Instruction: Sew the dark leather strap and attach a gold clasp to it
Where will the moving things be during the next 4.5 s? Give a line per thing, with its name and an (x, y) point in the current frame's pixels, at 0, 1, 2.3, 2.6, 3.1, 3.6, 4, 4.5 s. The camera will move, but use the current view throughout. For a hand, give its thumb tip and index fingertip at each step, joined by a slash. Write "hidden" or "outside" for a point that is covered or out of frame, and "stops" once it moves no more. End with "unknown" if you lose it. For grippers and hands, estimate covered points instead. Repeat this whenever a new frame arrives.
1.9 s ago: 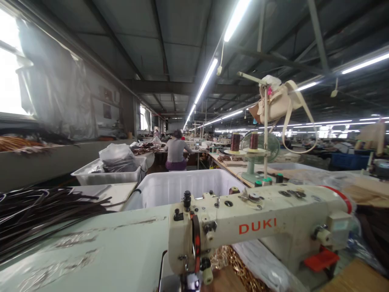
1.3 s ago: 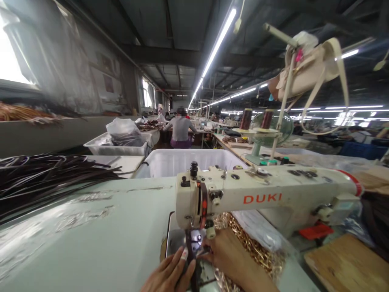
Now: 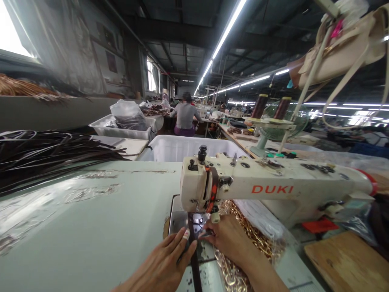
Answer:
dark leather strap: (194, 255) (195, 256) (192, 230) (192, 219) (191, 221) (190, 222) (167, 193) (167, 188)
left hand: (184, 279)/(198, 243) outside/(205, 244) (191, 235)/(194, 230) (190, 221)/(191, 221) (190, 219)/(194, 216) (188, 223)/(190, 222) (174, 234)/(189, 218) (179, 226)/(186, 226)

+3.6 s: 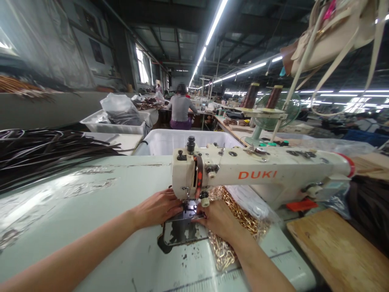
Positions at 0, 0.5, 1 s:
dark leather strap: (184, 208) (162, 184) (161, 179)
left hand: (182, 209)/(184, 209) (170, 220)/(184, 206) (174, 213)/(181, 212)

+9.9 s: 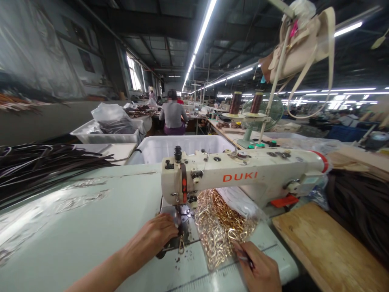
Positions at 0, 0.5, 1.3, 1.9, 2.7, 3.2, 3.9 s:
dark leather strap: (179, 223) (178, 211) (177, 211) (152, 193) (167, 282) outside outside
gold clasp: (180, 250) (178, 224) (178, 224) (167, 224) (163, 249) (170, 254) (168, 254)
dark thread snips: (246, 259) (248, 263) (252, 271) (231, 288) (194, 288) outside outside

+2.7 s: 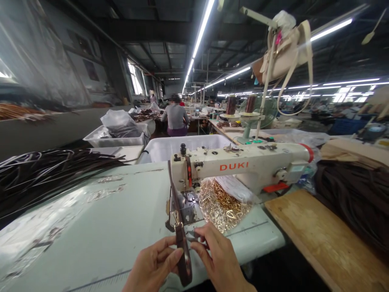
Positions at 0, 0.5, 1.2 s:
dark leather strap: (181, 237) (181, 247) (183, 248)
dark thread snips: (199, 240) (196, 242) (199, 249)
left hand: (183, 249)/(187, 241) (184, 258)/(187, 247) (182, 258)/(184, 246)
right hand: (195, 244)/(194, 238) (195, 244)/(193, 249) (198, 256)/(197, 250)

